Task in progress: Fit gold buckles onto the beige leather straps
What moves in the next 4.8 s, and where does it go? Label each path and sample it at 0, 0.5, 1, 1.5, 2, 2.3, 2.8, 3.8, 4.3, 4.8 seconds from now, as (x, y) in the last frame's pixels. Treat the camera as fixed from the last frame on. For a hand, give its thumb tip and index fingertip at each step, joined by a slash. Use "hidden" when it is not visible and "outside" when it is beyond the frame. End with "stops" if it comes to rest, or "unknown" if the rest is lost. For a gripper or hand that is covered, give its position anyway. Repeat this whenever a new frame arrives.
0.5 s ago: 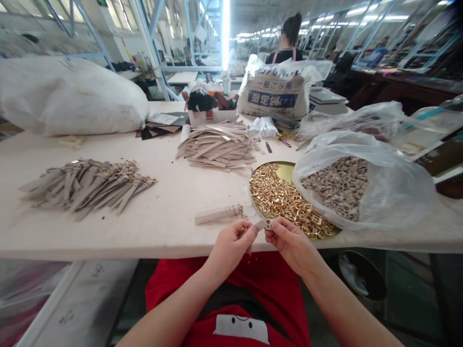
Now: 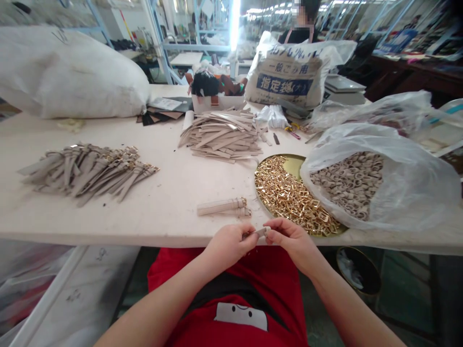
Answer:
beige leather strap with gold buckle: (253, 235) (254, 227) (254, 236) (254, 252) (254, 248) (255, 246) (257, 257) (240, 229) (214, 200) (214, 200)
left hand: (258, 237)/(254, 249) (255, 232)/(259, 225) (257, 239)/(250, 234) (262, 258)/(253, 253) (261, 258)/(256, 251) (258, 253)/(257, 248) (258, 257)/(259, 259) (244, 231)/(238, 239) (219, 172)/(217, 175) (214, 159)/(214, 161)
right hand: (266, 233)/(264, 229) (261, 227)/(258, 227) (264, 232)/(259, 234) (267, 250)/(265, 254) (261, 244)/(263, 239) (261, 245)/(262, 244) (261, 254)/(259, 256) (250, 229)/(243, 223) (235, 212)/(233, 197) (239, 212)/(235, 196)

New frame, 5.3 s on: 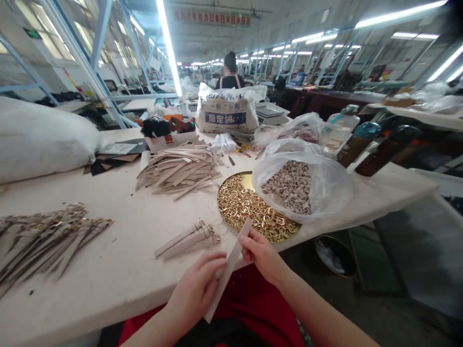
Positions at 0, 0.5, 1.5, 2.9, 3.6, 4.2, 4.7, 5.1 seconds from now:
beige leather strap: (229, 268) (221, 275) (207, 254) (201, 309) (215, 274) (222, 283) (215, 253) (219, 240)
small beige leather loop: hidden hidden (276, 190) (237, 249) (229, 254) (222, 280) hidden hidden
left hand: (222, 273)/(230, 261) (224, 253)/(225, 243) (205, 240)/(208, 238) (217, 275)/(223, 276) (218, 273)/(221, 290) (221, 283)/(224, 266) (217, 253)/(218, 263) (224, 238)/(226, 246)
right hand: (237, 239)/(239, 244) (272, 193)/(277, 196) (275, 193)/(276, 189) (237, 246)/(236, 244) (230, 255)/(228, 247) (225, 280)/(226, 285) (245, 223)/(247, 227) (245, 222)/(247, 226)

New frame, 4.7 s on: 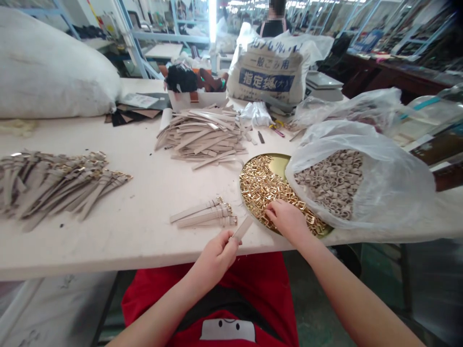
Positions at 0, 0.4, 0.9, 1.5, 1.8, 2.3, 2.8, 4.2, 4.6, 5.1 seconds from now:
beige leather strap: (236, 236) (241, 223) (234, 246) (235, 255) (236, 259) (237, 247) (239, 240) (244, 237) (240, 236) (242, 246)
gold buckle: hidden (271, 208) (253, 242) (250, 263) (256, 242) (238, 245) (235, 239) hidden hidden hidden
small beige leather loop: hidden hidden hidden hidden hidden hidden hidden (261, 239) (248, 230) (250, 242)
left hand: (238, 237)/(238, 248) (248, 223)/(247, 231) (252, 234)/(247, 241) (245, 262)/(244, 265) (237, 262)/(236, 274) (241, 248)/(240, 259) (239, 245)/(233, 252) (247, 239)/(247, 248) (240, 240)/(242, 247) (239, 249)/(237, 260)
right hand: (268, 209)/(269, 213) (270, 209)/(271, 213) (254, 245)/(257, 252) (249, 271)/(251, 262) (260, 246)/(259, 237) (245, 244)/(243, 247) (241, 242)/(244, 245) (260, 241)/(252, 241) (251, 235)/(240, 228) (249, 247)/(248, 244)

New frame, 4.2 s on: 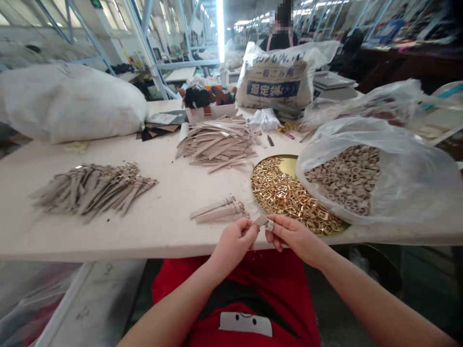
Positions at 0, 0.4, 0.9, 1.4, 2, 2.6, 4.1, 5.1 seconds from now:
beige leather strap: (255, 225) (251, 226) (253, 235) (256, 246) (252, 251) (250, 241) (256, 277) (251, 266)
gold buckle: hidden hidden hidden (252, 248) (257, 252) (266, 234) (270, 272) (269, 266)
small beige leather loop: (270, 226) (259, 220) (261, 232) (260, 243) hidden hidden hidden hidden
left hand: (258, 226)/(258, 236) (252, 229)/(254, 237) (251, 237)/(250, 247) (255, 250)/(260, 246) (253, 253)/(248, 249) (253, 246)/(249, 245) (260, 281)/(256, 297) (256, 272)/(251, 288)
right hand: (268, 226)/(262, 228) (262, 224)/(252, 219) (260, 235)/(260, 234) (261, 245)/(259, 245) (257, 249)/(252, 252) (257, 233)/(261, 233) (262, 275)/(257, 273) (259, 260)/(253, 255)

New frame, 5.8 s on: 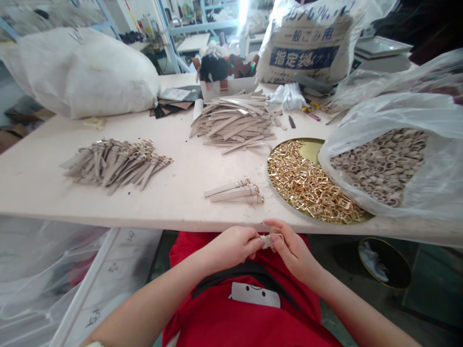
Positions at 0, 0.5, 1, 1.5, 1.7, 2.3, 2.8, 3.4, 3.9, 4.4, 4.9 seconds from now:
small bunch of buckled beige straps: (234, 194) (236, 194) (199, 173) (136, 158) (140, 158) hidden hidden hidden hidden hidden hidden
beige leather strap: (263, 242) (238, 189) hidden hidden hidden hidden hidden hidden hidden hidden hidden
beige leather strap: (242, 146) (242, 146) (242, 146) (242, 146) (237, 145) (252, 196) (277, 239) (260, 228) (260, 222) (263, 225) (278, 206)
small beige leather loop: hidden hidden hidden hidden hidden hidden hidden hidden hidden (356, 179) (318, 191)
left hand: (268, 243)/(261, 258) (238, 201)/(238, 184) (189, 175)/(194, 165) (174, 156)/(168, 145) (229, 147)/(227, 146) (230, 194)/(231, 193) (296, 231)/(293, 229) (269, 208)/(271, 205) (270, 206)/(269, 202) (277, 213)/(278, 212) (286, 205)/(286, 211)
right hand: (273, 237)/(264, 228) (253, 190)/(252, 183) (236, 192)/(240, 178) (233, 196)/(231, 186) (236, 194)/(231, 186) (286, 188)/(282, 193) (296, 207)/(294, 210) (347, 185)/(350, 187) (368, 174)/(362, 176) (359, 184)/(355, 183) (324, 194)/(314, 186)

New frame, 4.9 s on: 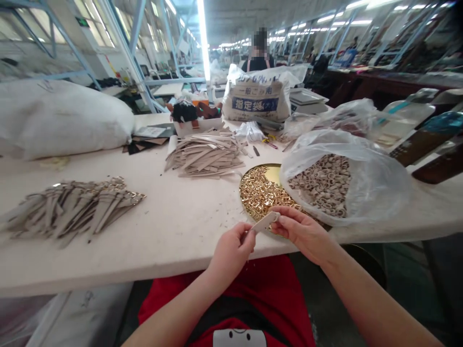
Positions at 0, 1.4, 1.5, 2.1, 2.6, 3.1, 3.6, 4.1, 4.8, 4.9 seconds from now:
beige leather strap: (250, 233) (235, 230) (235, 232) (231, 240) (239, 242) (237, 225) (231, 226) (232, 236) (237, 246) (236, 248)
gold buckle: hidden hidden hidden (271, 207) (255, 222) (248, 223) (243, 221) (249, 221) (240, 242) (238, 243)
left hand: (253, 234)/(255, 238) (237, 228)/(240, 236) (237, 231)/(240, 240) (235, 240)/(237, 247) (255, 224)/(250, 230) (247, 226)/(244, 232) (239, 226)/(237, 231) (235, 233)/(239, 243) (241, 249)/(243, 253) (242, 250)/(242, 252)
right hand: (280, 219)/(273, 212) (263, 209)/(268, 214) (264, 210)/(267, 215) (270, 207)/(275, 215) (258, 215)/(260, 225) (247, 224)/(247, 224) (242, 230)/(240, 217) (251, 225)/(250, 221) (243, 246)/(241, 244) (241, 247)/(241, 247)

